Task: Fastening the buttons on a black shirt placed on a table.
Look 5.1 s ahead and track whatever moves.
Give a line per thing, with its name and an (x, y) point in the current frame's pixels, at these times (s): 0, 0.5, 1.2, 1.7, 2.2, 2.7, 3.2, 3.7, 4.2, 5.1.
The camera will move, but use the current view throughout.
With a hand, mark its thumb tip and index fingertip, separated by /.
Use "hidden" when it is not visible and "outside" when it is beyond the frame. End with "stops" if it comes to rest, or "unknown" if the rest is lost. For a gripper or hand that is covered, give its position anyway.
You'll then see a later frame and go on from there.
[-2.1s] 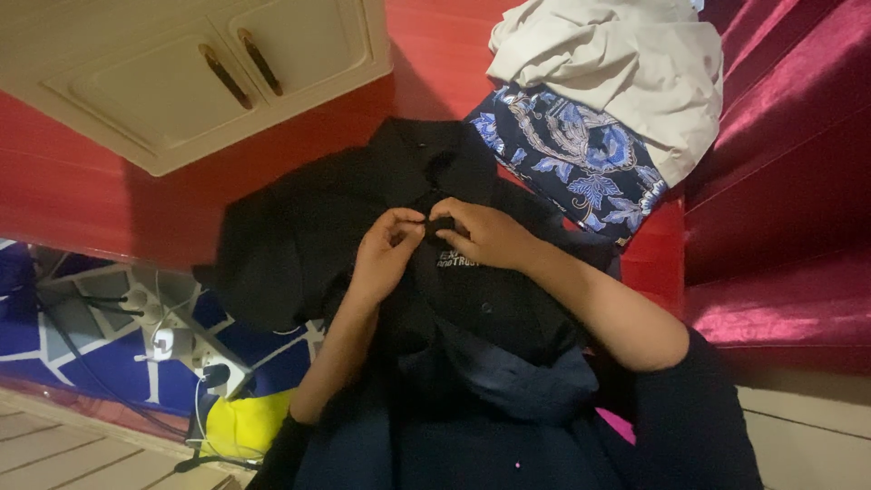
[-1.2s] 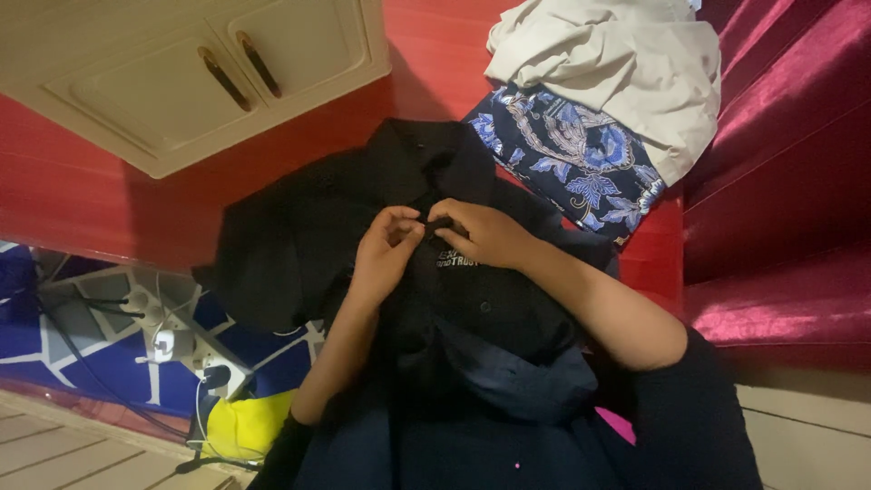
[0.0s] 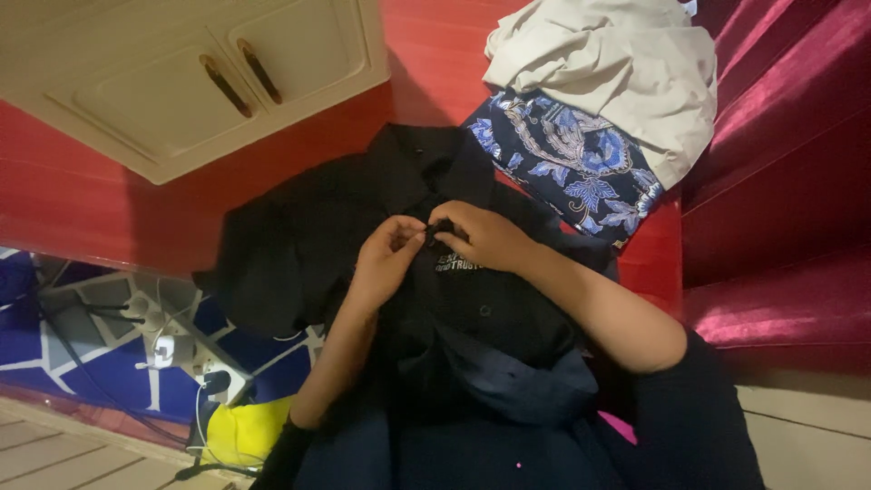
right hand: (439, 241)/(433, 224) (440, 241)/(432, 222) (440, 241)/(434, 223) (441, 241)/(434, 222) (440, 240)/(434, 222) (438, 240)/(433, 221) (440, 242)/(435, 222) (437, 252)/(438, 238) stops

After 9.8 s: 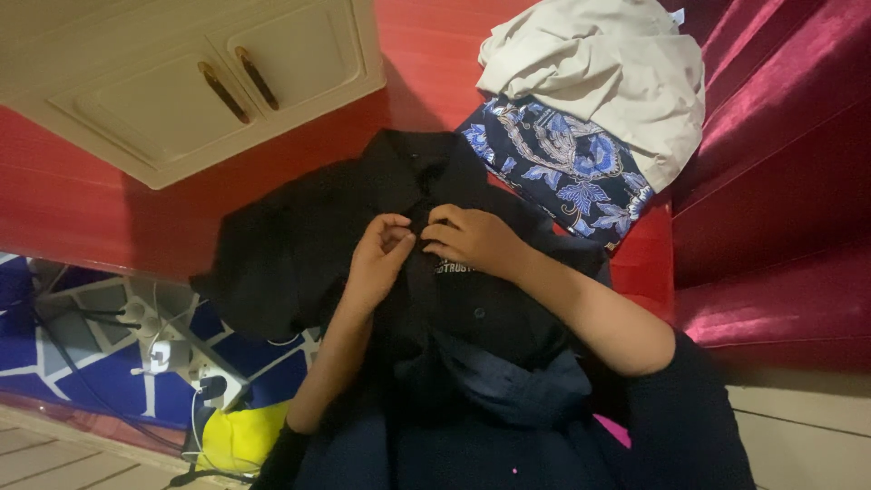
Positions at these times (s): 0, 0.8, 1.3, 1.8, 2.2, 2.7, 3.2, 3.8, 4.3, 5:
right hand: (429, 252)/(426, 237) (429, 250)/(429, 236) (431, 253)/(434, 238) (433, 256)/(437, 246) (434, 247)/(438, 239) (436, 238)/(438, 232) (436, 239)/(437, 227) (433, 240)/(430, 221) (432, 242)/(432, 231) (435, 236)/(439, 230)

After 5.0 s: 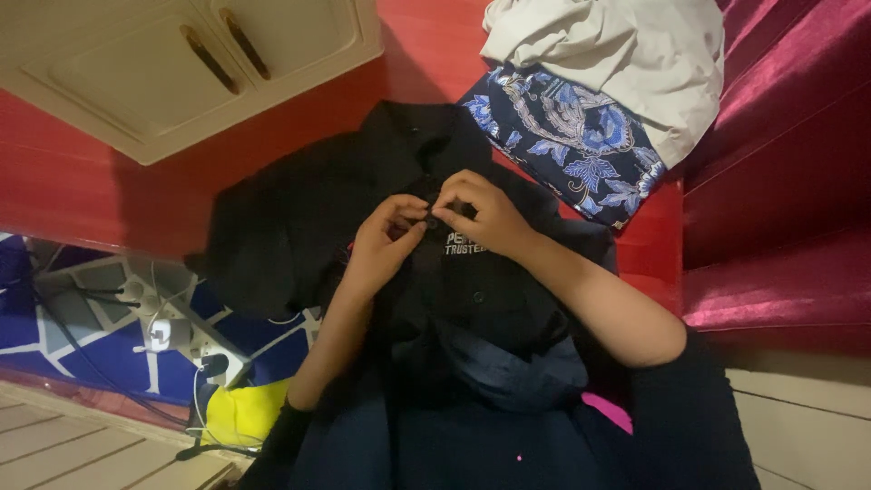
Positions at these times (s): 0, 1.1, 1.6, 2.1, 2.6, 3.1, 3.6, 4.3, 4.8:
black button-up shirt: (422, 260) (420, 265) (420, 271) (438, 227) (452, 201) stops
left hand: (424, 228)/(422, 206) (366, 213)/(357, 195) (301, 210)/(266, 193) (218, 137)/(206, 111) (413, 164)/(409, 148) (447, 240)/(439, 227) (448, 233)/(439, 225) (450, 238)/(448, 229) (445, 229)/(445, 223)
right hand: (437, 214)/(441, 208) (472, 189)/(486, 165) (517, 227)/(527, 175) (638, 133)/(622, 111) (516, 164)/(540, 153) (499, 225)/(498, 212) (496, 217)/(494, 209) (456, 235)/(466, 225) (454, 229)/(463, 220)

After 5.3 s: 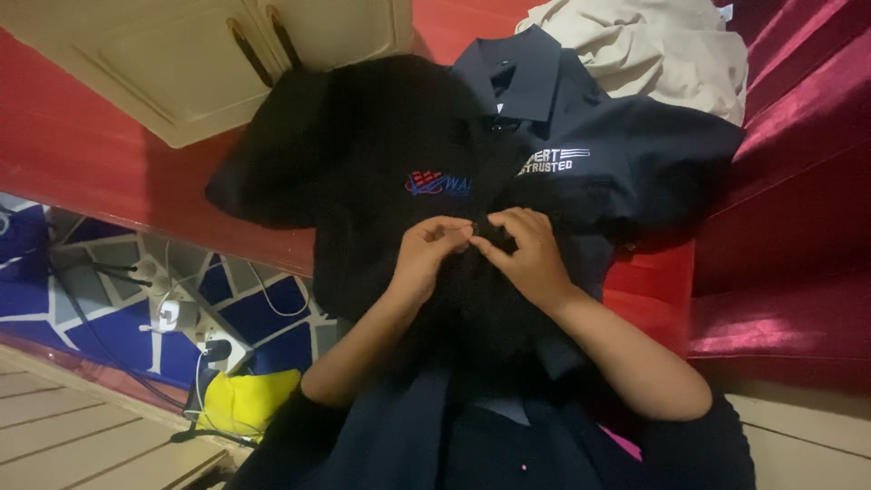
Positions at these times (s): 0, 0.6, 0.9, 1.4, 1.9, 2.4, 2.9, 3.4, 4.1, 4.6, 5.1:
left hand: (463, 232)/(468, 226) (463, 234)/(462, 214) (464, 234)/(459, 211) (464, 237)/(483, 208) (460, 248)/(465, 228) (457, 245)/(462, 230) (457, 243)/(459, 232) stops
right hand: (476, 242)/(491, 223) (474, 245)/(486, 226) (474, 243)/(484, 225) (478, 247)/(483, 225) (471, 251)/(476, 234) (470, 250)/(474, 233) (470, 249)/(479, 235) (472, 249)/(483, 237) (477, 249)/(484, 239) (476, 251)/(483, 246) (476, 252)/(483, 246)

